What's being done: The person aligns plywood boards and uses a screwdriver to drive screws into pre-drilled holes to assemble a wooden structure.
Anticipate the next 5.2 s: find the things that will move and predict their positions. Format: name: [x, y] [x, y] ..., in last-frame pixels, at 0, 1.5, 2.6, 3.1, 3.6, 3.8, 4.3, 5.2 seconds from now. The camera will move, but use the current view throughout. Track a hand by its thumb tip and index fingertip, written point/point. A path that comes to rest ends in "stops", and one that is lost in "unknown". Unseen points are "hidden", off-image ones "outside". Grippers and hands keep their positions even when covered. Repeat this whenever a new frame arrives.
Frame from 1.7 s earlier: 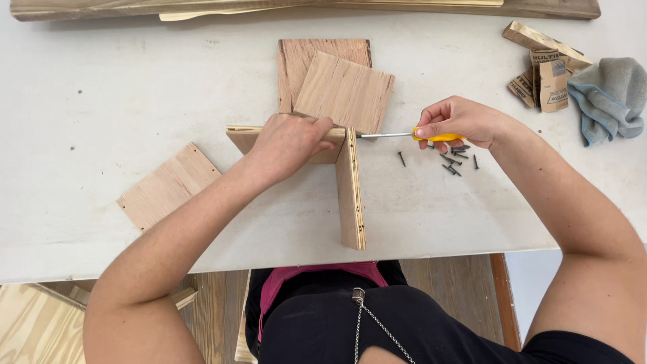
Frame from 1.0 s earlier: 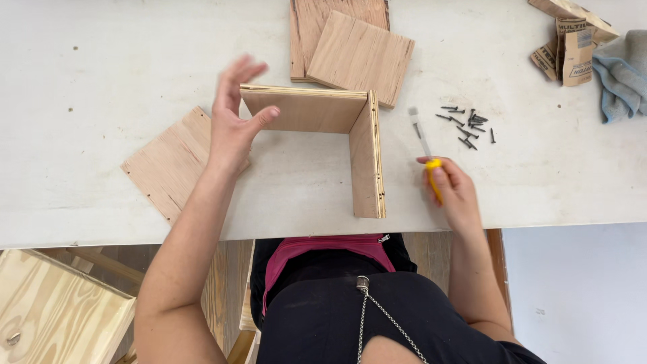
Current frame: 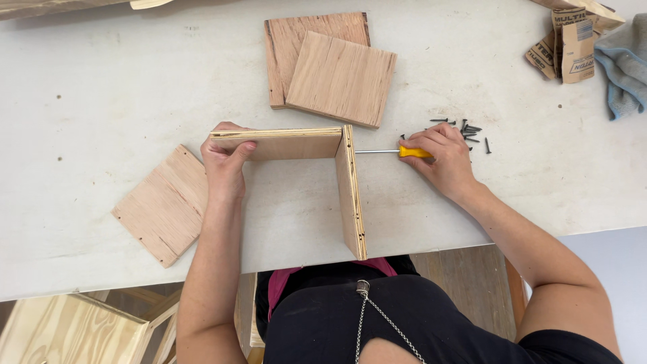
yellow-handled screwdriver: [403, 152] [403, 146] [444, 153] [444, 160] stops
L-shaped plywood assembly: [339, 148] [340, 147] [328, 161] stops
plywood board with pre-drilled holes: [168, 205] [168, 205] [168, 205] [162, 218] [173, 223] [192, 262] [220, 240] [306, 220]
left hand: [257, 139]/[248, 135] [258, 139]/[249, 137] [152, 233]/[79, 200] [177, 273]/[109, 204] [178, 274]/[127, 217] [175, 278]/[136, 263] [204, 267]/[177, 279] [266, 281]/[256, 221]
right hand: [402, 156]/[403, 142] [398, 152]/[400, 139] [438, 161]/[447, 146] [363, 337]/[349, 327] [234, 278]/[230, 226] [223, 273]/[228, 209] [441, 298]/[442, 256] [319, 266]/[343, 212]

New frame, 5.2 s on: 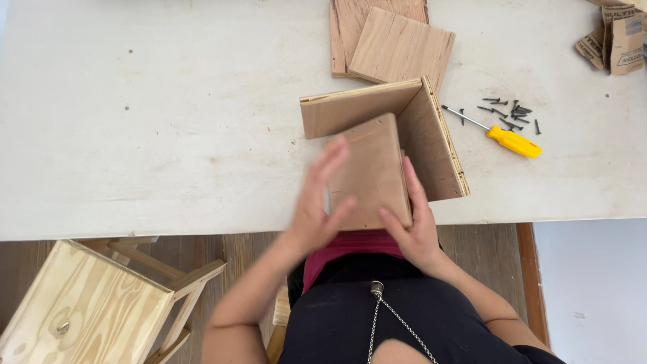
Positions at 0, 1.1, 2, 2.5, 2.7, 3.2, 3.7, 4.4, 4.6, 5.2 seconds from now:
L-shaped plywood assembly: [410, 103] [357, 102] [356, 100] stops
plywood board with pre-drilled holes: [366, 174] [439, 175] [444, 203] [452, 202] [453, 199] [445, 189] [448, 203] [445, 181] [444, 180] [439, 183]
left hand: [353, 201]/[345, 146] [335, 199]/[354, 175] [400, 175]/[409, 175] [399, 189]/[407, 180] [397, 187]/[401, 184] [402, 205]/[403, 185] [410, 230]/[399, 214] [397, 205]/[379, 200] stops
right hand: [382, 211]/[411, 159] [493, 171]/[496, 144] [500, 202]/[497, 185] [513, 202]/[509, 189] [507, 200]/[503, 174] [481, 199]/[480, 174] [484, 213]/[483, 187] [484, 182]/[479, 165] [483, 180]/[478, 163] [461, 183]/[467, 170]

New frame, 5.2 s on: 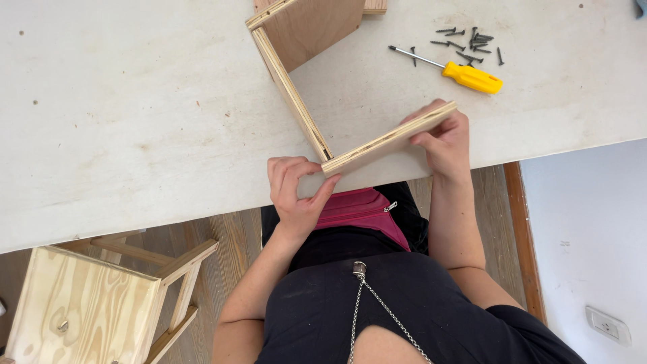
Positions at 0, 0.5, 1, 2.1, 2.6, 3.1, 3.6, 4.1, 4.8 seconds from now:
plywood board with pre-drilled holes: [389, 140] [506, 120] [428, 176] [395, 153] [399, 144] [394, 143] [395, 136] [396, 135] [393, 142]
black screw: [413, 56] [413, 56] [413, 56] [413, 56] [413, 56] [413, 56] [413, 56] [422, 59] [423, 156]
left hand: [342, 174]/[321, 169] [446, 185]/[480, 169] [386, 213]/[394, 184] [337, 180]/[327, 172] [338, 177]/[328, 173] [341, 182]/[338, 167] [336, 172]/[342, 173] [334, 170]/[344, 171] [340, 170]/[337, 175]
right hand: [410, 137]/[418, 121] [515, 182]/[556, 155] [466, 163]/[466, 118] [416, 157]/[430, 132] [418, 150]/[431, 123] [437, 154]/[429, 123] [459, 42]/[452, 39] [415, 52]/[422, 45] [438, 146]/[438, 151]

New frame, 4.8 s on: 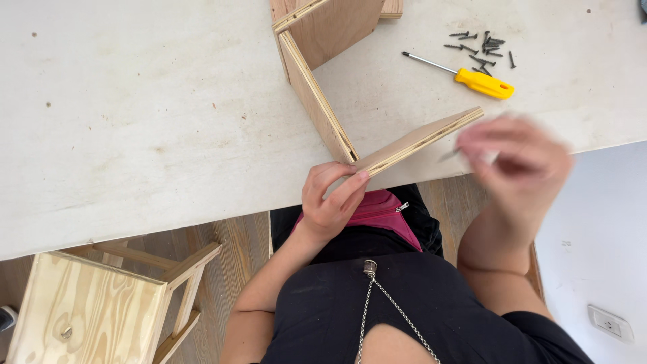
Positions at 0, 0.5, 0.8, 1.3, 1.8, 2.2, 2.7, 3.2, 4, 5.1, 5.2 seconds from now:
L-shaped plywood assembly: [297, 55] [297, 55] [303, 41] [238, 73] [211, 76] [213, 91] stops
plywood board with pre-drilled holes: [417, 142] [408, 153] [399, 132] [382, 68] [365, 52] [360, 49] [356, 52] [358, 46] [358, 45] stops
black screw: [450, 155] [404, 135] [414, 97] [379, 26] [352, 17] [341, 19] [342, 15] [386, 95] [365, 113] [358, 114] [360, 114]
left hand: [361, 170]/[362, 175] [365, 184]/[361, 174] [339, 137]/[333, 93] [303, 130]/[290, 112] [301, 104]/[276, 97] [356, 111]/[371, 87] [357, 113]/[363, 80] [355, 119]/[365, 83] [351, 118]/[365, 82] [354, 113]/[357, 82] [355, 114]/[360, 83]
right hand: [466, 145]/[465, 150] [416, 137]/[413, 138] [433, 95]/[428, 97] [397, 18]/[394, 23] [367, 4]/[368, 9] [356, 7]/[355, 12] [358, 3]/[356, 9] [391, 100]/[396, 94] [371, 112]/[368, 113] [363, 104]/[362, 136] [366, 104]/[367, 137]

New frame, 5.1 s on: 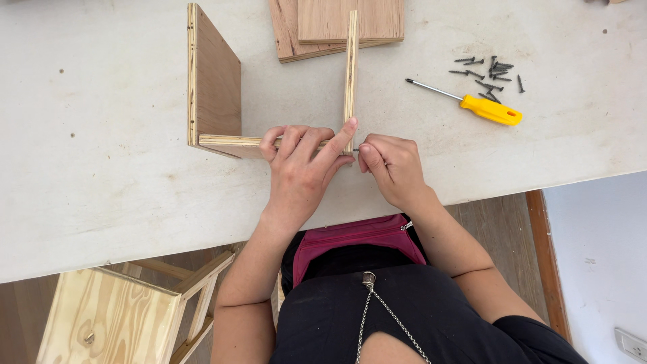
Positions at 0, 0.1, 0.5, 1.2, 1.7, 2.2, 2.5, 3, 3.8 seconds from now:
plywood board with pre-drilled holes: [350, 84] [353, 84] [352, 83] [356, 84] [360, 84] [358, 84] [355, 85] [355, 83] [364, 82]
left hand: [352, 151]/[354, 124] [353, 152]/[356, 126] [355, 152]/[354, 122] [356, 151]/[357, 122] [355, 154]/[360, 120] [347, 153]/[359, 119] [348, 156]/[356, 119] [353, 154]/[359, 118] [362, 153]/[370, 118]
right hand: [361, 141]/[362, 170] [364, 141]/[367, 171] [365, 140]/[365, 159] [360, 150]/[365, 146] [358, 148]/[369, 146] [354, 156]/[358, 149] [359, 148]/[360, 147] [364, 138]/[370, 170] [374, 143]/[375, 167]

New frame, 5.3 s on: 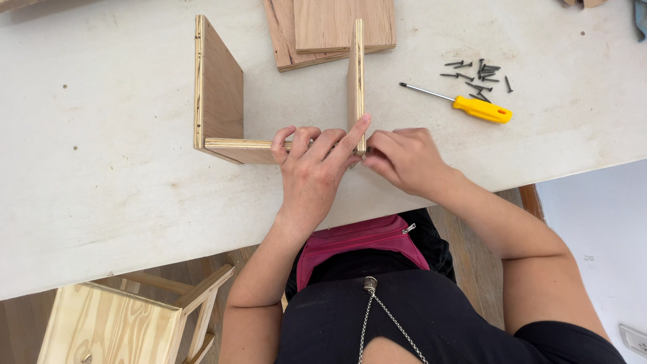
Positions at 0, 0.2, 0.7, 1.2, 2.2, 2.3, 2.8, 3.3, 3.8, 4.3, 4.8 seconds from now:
plywood board with pre-drilled holes: [357, 87] [358, 86] [357, 86] [356, 87] [355, 86] [356, 86] [366, 85] [366, 90] [369, 82] [368, 79] [370, 89]
black screw: [368, 151] [367, 151] [367, 153] hidden hidden hidden [354, 150] [352, 150] [354, 147] stops
left hand: [359, 155]/[365, 120] [359, 155]/[366, 120] [360, 153]/[366, 120] [357, 153]/[364, 119] [354, 160]/[364, 119] [348, 163]/[356, 116] [342, 151]/[323, 144] [343, 155]/[323, 145] [346, 153]/[326, 142] [346, 151]/[328, 141] [344, 146]/[329, 131]
right hand: [362, 161]/[373, 152] [368, 151]/[378, 157] [370, 150]/[372, 149] [376, 143]/[366, 152] [361, 156]/[370, 142] [358, 158]/[371, 136] [374, 113]/[354, 135] [366, 108]/[355, 135] [370, 114]/[356, 140] [362, 112]/[354, 137] [391, 112]/[349, 110]

